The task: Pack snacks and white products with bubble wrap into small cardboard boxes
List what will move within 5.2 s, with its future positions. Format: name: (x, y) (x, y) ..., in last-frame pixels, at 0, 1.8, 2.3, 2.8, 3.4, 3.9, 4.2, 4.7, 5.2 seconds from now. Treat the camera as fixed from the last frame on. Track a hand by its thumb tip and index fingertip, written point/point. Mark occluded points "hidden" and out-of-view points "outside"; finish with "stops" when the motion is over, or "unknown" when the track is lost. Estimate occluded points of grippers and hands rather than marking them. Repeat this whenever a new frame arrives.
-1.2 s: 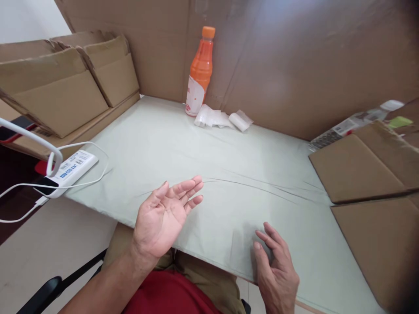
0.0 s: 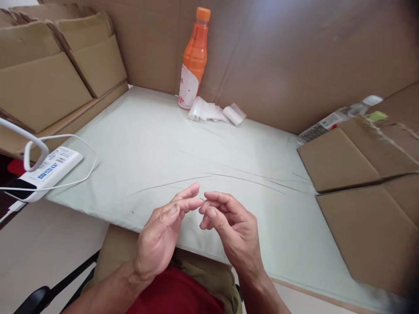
small cardboard box with red snack packets: (38, 74) (38, 74) (17, 74) (137, 121) (198, 132) (205, 124) (204, 121) (205, 118) (208, 115)
long bubble wrap piece: (234, 114) (234, 114) (234, 114) (234, 114) (234, 114) (234, 114) (234, 114) (234, 114) (237, 171)
left hand: (178, 205)/(200, 203) (27, 45)/(46, 45) outside (108, 100)/(119, 73) (162, 144)/(143, 110) (181, 141)/(175, 132) (179, 144)/(173, 137) (180, 145)/(174, 130) (178, 145)/(171, 127)

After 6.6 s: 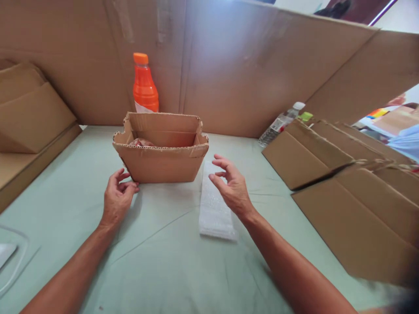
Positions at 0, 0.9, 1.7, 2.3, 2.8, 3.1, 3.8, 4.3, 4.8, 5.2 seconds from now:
long bubble wrap piece: (216, 205) (222, 215) (223, 227) (222, 239) (221, 246) (219, 254) (231, 283) (224, 267) (230, 295) (230, 282)
left hand: (137, 181)/(126, 169) (214, 227)/(209, 200) (199, 245)/(201, 219) (198, 269)/(208, 247) (203, 277)/(212, 252) (200, 266)/(205, 242) (205, 285)/(218, 257) (201, 269)/(185, 232) (215, 286)/(198, 232) (194, 253)/(194, 212)
right hand: (211, 175)/(211, 166) (224, 236)/(219, 236) (236, 256)/(230, 246) (232, 268)/(223, 265) (228, 274)/(218, 266) (226, 283)/(219, 270) (232, 287)/(224, 272) (234, 266)/(228, 260) (235, 303)/(221, 254) (223, 272)/(215, 256)

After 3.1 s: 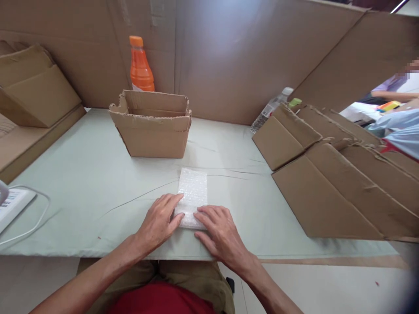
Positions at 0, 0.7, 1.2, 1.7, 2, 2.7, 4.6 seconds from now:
small cardboard box with red snack packets: (153, 126) (153, 126) (153, 126) (153, 126) (153, 126) (148, 121) (112, 109)
long bubble wrap piece: (192, 201) (197, 216) (193, 207) (193, 219) (193, 210) (148, 102) (112, 104)
left hand: (180, 215)/(185, 199) (182, 226)/(193, 205) (179, 214)/(170, 192) (188, 223)/(180, 191) (172, 198)/(171, 164) (133, 139)/(137, 120) (137, 178)/(139, 144)
right hand: (199, 228)/(194, 218) (202, 229)/(197, 218) (207, 215)/(202, 211) (200, 233)/(197, 205) (194, 214)/(192, 208) (166, 109)/(167, 108) (199, 161)/(199, 155)

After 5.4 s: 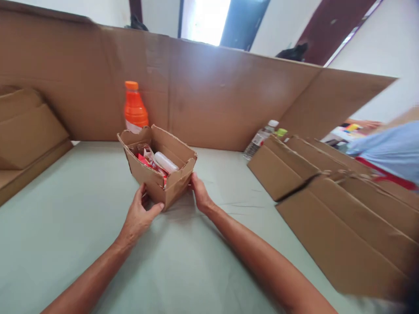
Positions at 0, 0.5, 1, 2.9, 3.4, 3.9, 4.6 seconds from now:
small cardboard box with red snack packets: (159, 167) (254, 173) (278, 172) (270, 168) stops
small cardboard box with white and blue snack bags: (26, 129) hidden hidden hidden (118, 197) (94, 202) (98, 202)
long bubble wrap piece: (166, 162) (261, 171) (286, 168) hidden hidden hidden hidden
left hand: (165, 202)/(149, 182) (238, 207)/(222, 182) (255, 202)/(244, 180) unknown
right hand: (195, 172)/(181, 177) (266, 192)/(254, 191) (273, 205)/(269, 204) (239, 215)/(233, 210) (185, 218)/(187, 188) (177, 190)/(170, 183) (167, 162)/(158, 160)

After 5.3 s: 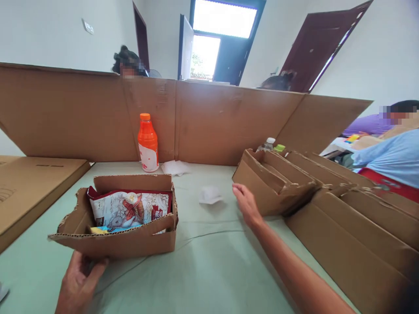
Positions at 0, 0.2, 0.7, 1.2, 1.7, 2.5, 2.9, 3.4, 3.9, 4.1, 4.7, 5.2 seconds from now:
small cardboard box with white and blue snack bags: (121, 218) (127, 217) (164, 231) (158, 199) stops
short bubble wrap piece: (211, 195) (211, 195) (211, 195) (211, 195) (223, 190) outside outside (207, 303) (209, 281) (211, 283) (211, 284) (212, 306)
left hand: (107, 249)/(98, 234) (112, 252)/(103, 237) (124, 267)/(124, 244) (132, 228)/(129, 221) (123, 246)/(120, 232) outside/(179, 296) outside outside/(183, 298) outside/(200, 303) outside/(199, 303) (197, 303)/(204, 281) (193, 297)/(199, 271)
right hand: (232, 187)/(228, 186) (210, 233)/(207, 217) (203, 280)/(197, 241) (210, 222)/(201, 210) (223, 196)/(220, 197) outside (228, 254)/(215, 237) outside/(215, 310) (222, 300)/(227, 259) outside/(227, 280) outside/(212, 308) (218, 313)/(216, 285)

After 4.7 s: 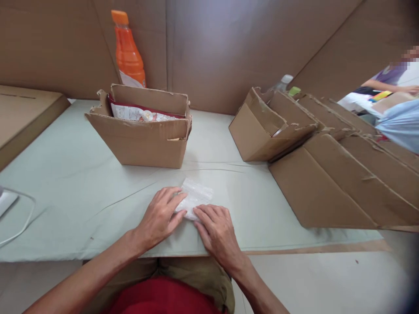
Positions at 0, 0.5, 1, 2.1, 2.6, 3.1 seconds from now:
small cardboard box with white and blue snack bags: (144, 128) (144, 128) (144, 128) (144, 158) (152, 165) (204, 182)
short bubble wrap piece: (194, 199) (192, 212) (189, 209) (128, 159) (140, 162) (214, 185)
left hand: (180, 209)/(188, 197) (178, 207)/(185, 192) (168, 193)/(177, 172) (109, 195)/(123, 188) unknown
right hand: (199, 222)/(192, 213) (196, 216)/(198, 201) (200, 215)/(197, 208) (155, 159)/(156, 163) (196, 196)/(196, 173) (245, 227)/(249, 215)

